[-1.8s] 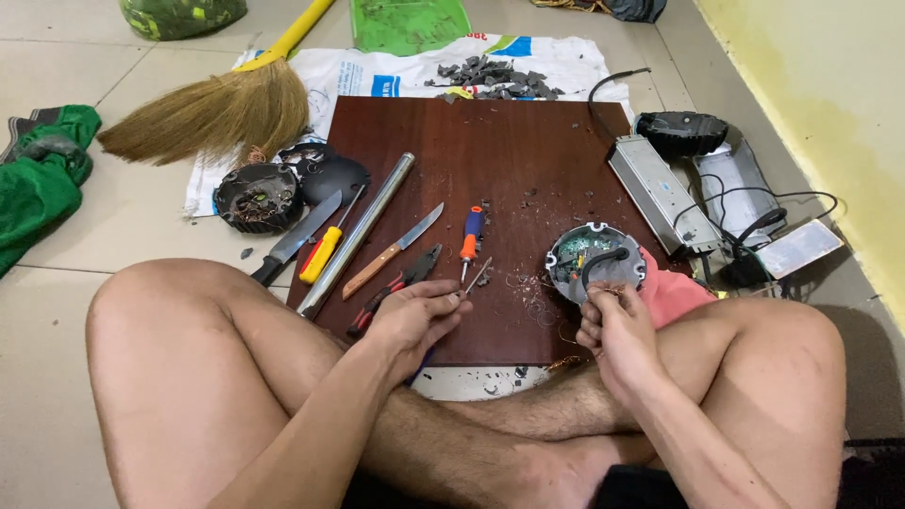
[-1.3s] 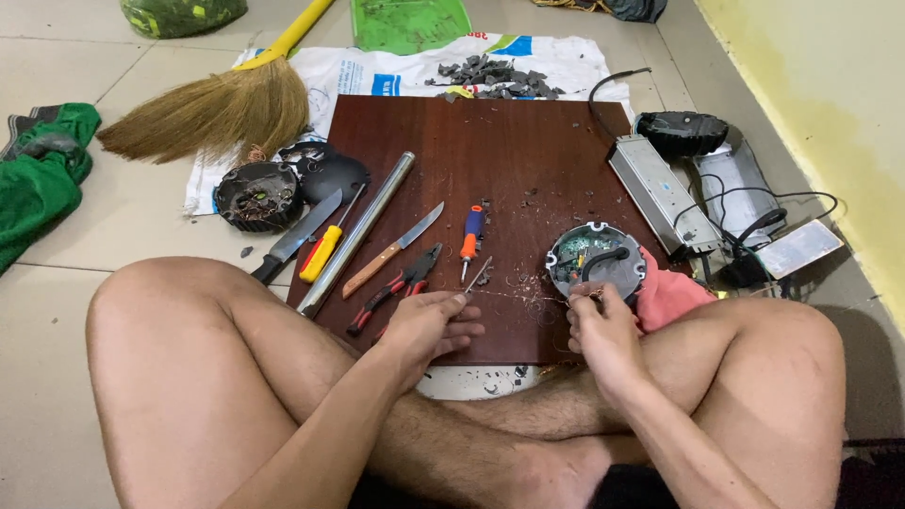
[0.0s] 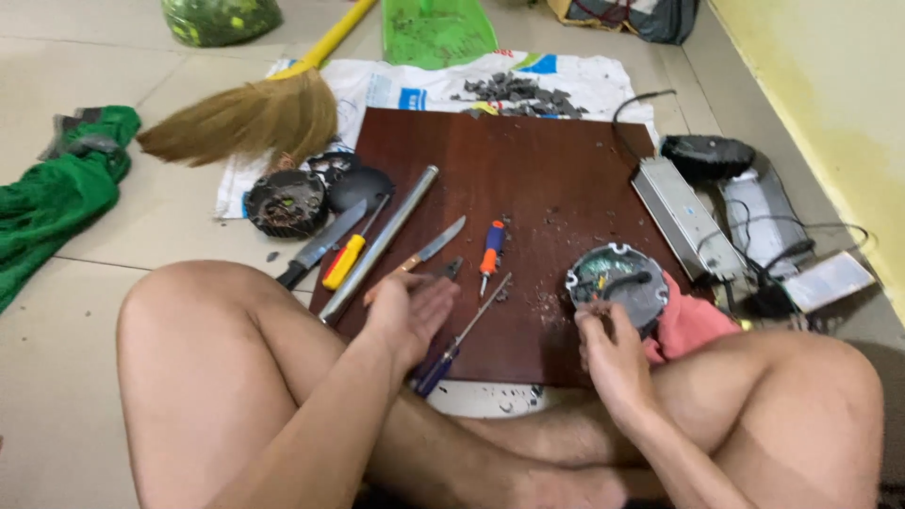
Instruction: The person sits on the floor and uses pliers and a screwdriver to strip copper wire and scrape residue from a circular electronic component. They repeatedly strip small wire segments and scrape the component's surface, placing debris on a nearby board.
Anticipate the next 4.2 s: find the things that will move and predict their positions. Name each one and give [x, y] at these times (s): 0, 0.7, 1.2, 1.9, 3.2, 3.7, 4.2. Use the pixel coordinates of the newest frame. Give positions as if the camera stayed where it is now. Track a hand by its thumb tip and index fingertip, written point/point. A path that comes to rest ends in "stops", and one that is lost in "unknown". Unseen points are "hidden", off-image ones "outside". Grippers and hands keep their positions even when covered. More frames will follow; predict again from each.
small tangle of copper wire: hidden hidden [518, 334] [522, 341] [538, 361] [539, 362] hidden
left hand: [414, 275]/[431, 277] [384, 236]/[397, 243] [507, 344]/[516, 344] [512, 345]/[517, 348] [516, 343]/[523, 328] [522, 348]/[525, 330] [328, 223]/[328, 216]
right hand: [580, 316]/[580, 316] [571, 304]/[559, 337] [524, 351]/[518, 322] [531, 352]/[526, 340] [537, 328]/[524, 342] [530, 331]/[524, 353] [515, 416]/[530, 370]

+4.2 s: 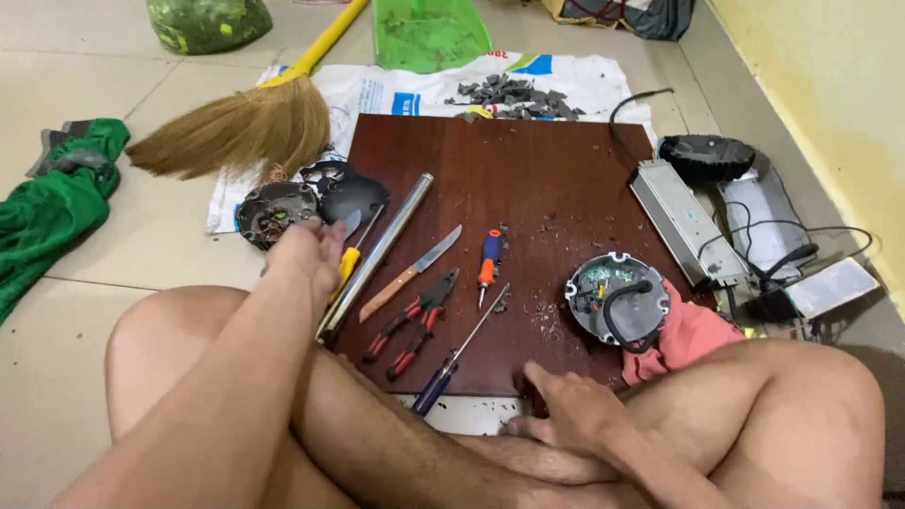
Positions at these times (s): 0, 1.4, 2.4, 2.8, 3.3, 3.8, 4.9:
long screwdriver with dark blue handle: [455, 356] [455, 356] [480, 324] [543, 348] [545, 342] [546, 335] [550, 354]
round metal housing with green circuit board and black cable: [617, 297] [612, 289] [599, 307] [593, 316] [590, 318] [586, 311] [585, 310]
left hand: [322, 234]/[321, 227] [286, 201]/[309, 230] [477, 334]/[476, 330] [516, 392]/[527, 379] [539, 366]/[532, 369] [532, 355]/[543, 341] [545, 393]/[543, 393]
right hand: [517, 429]/[533, 380] [588, 298]/[594, 289] [589, 326]/[639, 296] [585, 333]/[636, 286] [585, 332]/[621, 293] [583, 324]/[623, 289] [594, 326]/[622, 285]

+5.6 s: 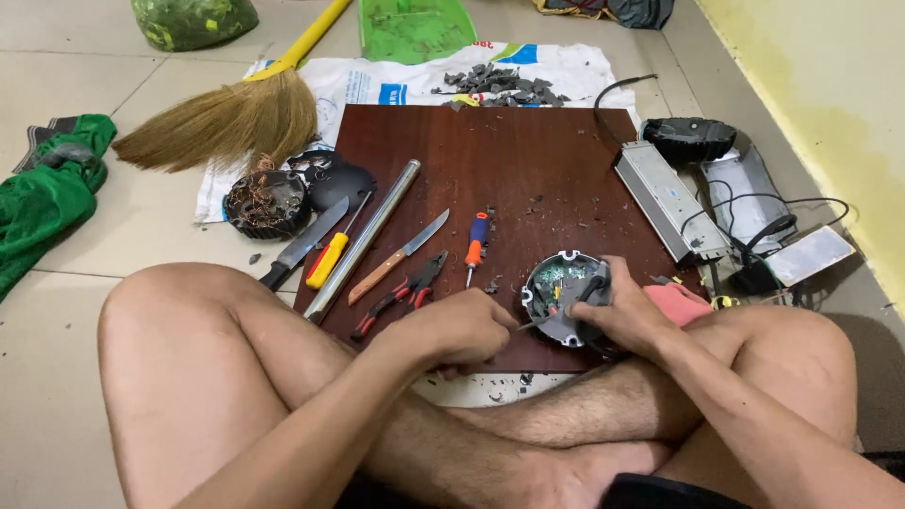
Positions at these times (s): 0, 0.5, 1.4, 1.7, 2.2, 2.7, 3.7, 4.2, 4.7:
long screwdriver with dark blue handle: [520, 328] [552, 324] [538, 328] [535, 327] [543, 320] [550, 314] [526, 313] [462, 319] [470, 321]
round metal housing with green circuit board and black cable: [568, 296] [573, 297] [570, 293] [570, 294] [564, 293] [590, 285] [574, 289] [589, 223] [612, 226]
pink cloth: [676, 303] [676, 303] [676, 303] [676, 303] [676, 303] [676, 303] [666, 312] [672, 261] [684, 242]
left hand: [490, 349]/[507, 352] [531, 367]/[529, 368] [515, 370]/[533, 353] [512, 371]/[527, 349] [497, 344]/[492, 332] [538, 347]/[545, 337] [508, 359]/[516, 341] [465, 333]/[470, 310] [468, 340]/[473, 319]
right hand: [569, 313]/[594, 265] [573, 312]/[598, 260] [578, 309]/[601, 262] [579, 310]/[600, 262] [562, 313]/[583, 248] [586, 294]/[621, 253] [558, 289]/[594, 257] [599, 244]/[621, 213] [617, 250]/[647, 211]

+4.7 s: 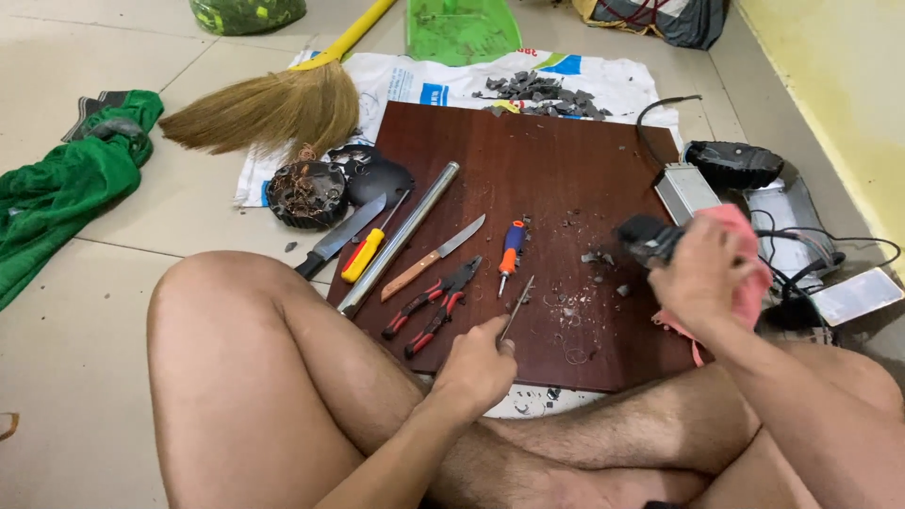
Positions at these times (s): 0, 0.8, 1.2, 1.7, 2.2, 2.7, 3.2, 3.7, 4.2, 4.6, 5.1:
long screwdriver with dark blue handle: [506, 328] [511, 328] [557, 354] [559, 342] [552, 340] [555, 347] [534, 338] [536, 338] [541, 340] [544, 342] [548, 344]
round metal housing with green circuit board and black cable: [653, 243] [629, 318] [613, 309] [597, 316] stops
left hand: [504, 347]/[507, 326] [507, 345]/[516, 312] [527, 388]/[550, 374] [544, 363]/[547, 356] [539, 360]/[535, 361] [523, 393]/[523, 380] [495, 352]/[499, 358] [496, 343]/[490, 348] [504, 343]/[503, 346] [540, 339]/[535, 344] [527, 379]/[521, 373]
right hand: [656, 268]/[693, 232] [659, 290]/[667, 277] [609, 292]/[667, 277] [590, 328]/[625, 287] [589, 332]/[619, 286] [600, 332]/[629, 289] [577, 335]/[603, 284] [574, 332]/[602, 284] [581, 330]/[606, 286] [579, 332]/[602, 283] [590, 328]/[622, 289]

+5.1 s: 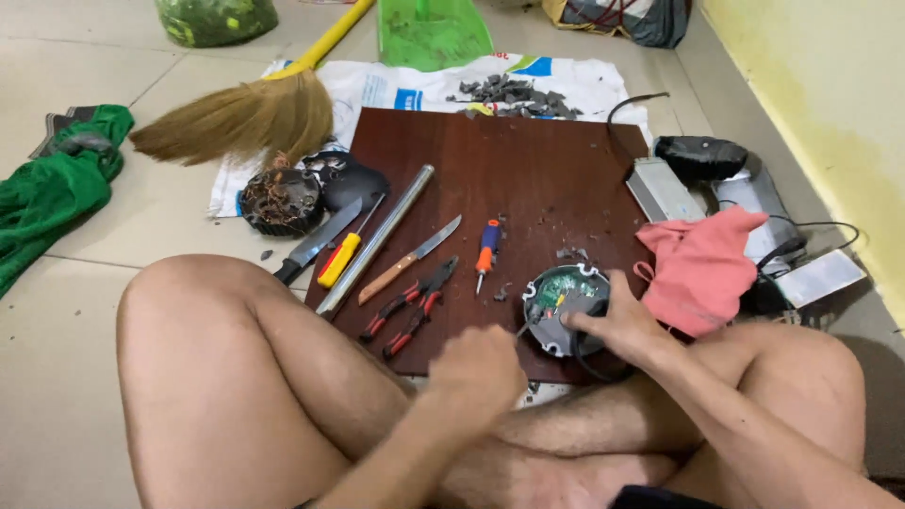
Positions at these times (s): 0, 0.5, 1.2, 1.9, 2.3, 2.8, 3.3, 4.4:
long screwdriver with dark blue handle: [520, 332] [524, 324] [530, 312] [554, 332] [543, 325] [529, 317] [525, 328] hidden
round metal housing with green circuit board and black cable: [568, 308] [562, 304] [588, 292] [589, 294] stops
left hand: [500, 367]/[495, 362] [507, 324]/[492, 320] [515, 336]/[524, 324] [557, 380]/[553, 375] [544, 324]/[548, 327] [510, 339]/[503, 339] [495, 341]/[485, 338] [549, 346]/[556, 358]
right hand: [564, 315]/[593, 275] [553, 315]/[572, 259] [584, 301]/[621, 262] [590, 309]/[623, 283] [575, 306]/[611, 273] [574, 302]/[610, 259] [571, 301]/[604, 260] [583, 308]/[610, 261]

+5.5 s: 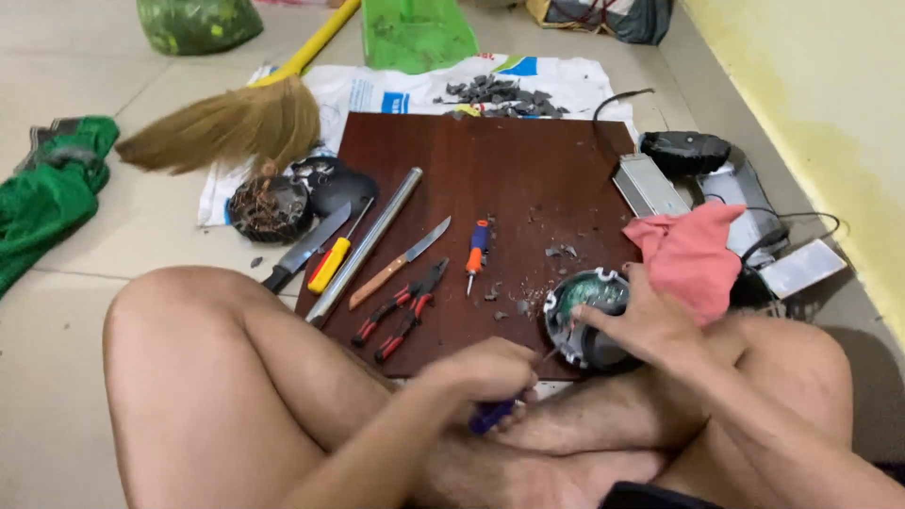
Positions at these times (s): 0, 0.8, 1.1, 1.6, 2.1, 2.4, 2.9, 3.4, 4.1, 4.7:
red and black pliers: [406, 303] [406, 303] [406, 303] [406, 303] [406, 303] [406, 303] [406, 303] [406, 303] [415, 306] [491, 303]
long screwdriver with dark blue handle: [520, 382] [561, 340] [558, 338] [548, 338] [537, 337] [535, 342] [542, 343] [502, 340] [443, 346] hidden
round metal housing with green circuit board and black cable: [591, 317] [596, 316] [594, 324] [588, 324] [585, 328] [583, 331] [588, 333] [580, 332] stops
left hand: [537, 392]/[548, 383] [568, 380]/[571, 371] [557, 372]/[562, 348] [542, 370]/[533, 385] [534, 374]/[534, 350] [516, 369]/[530, 352] [528, 369]/[538, 347] [488, 354]/[499, 353] [400, 325]/[389, 311] [468, 300]/[479, 281]
right hand: [582, 308]/[624, 285] [605, 287]/[619, 280] [608, 294]/[622, 288] [594, 292]/[610, 287] [601, 293]/[613, 293] [591, 298]/[599, 293] [592, 303]/[601, 302] [584, 300]/[597, 293] [555, 326]/[603, 286] [592, 316]/[592, 287]

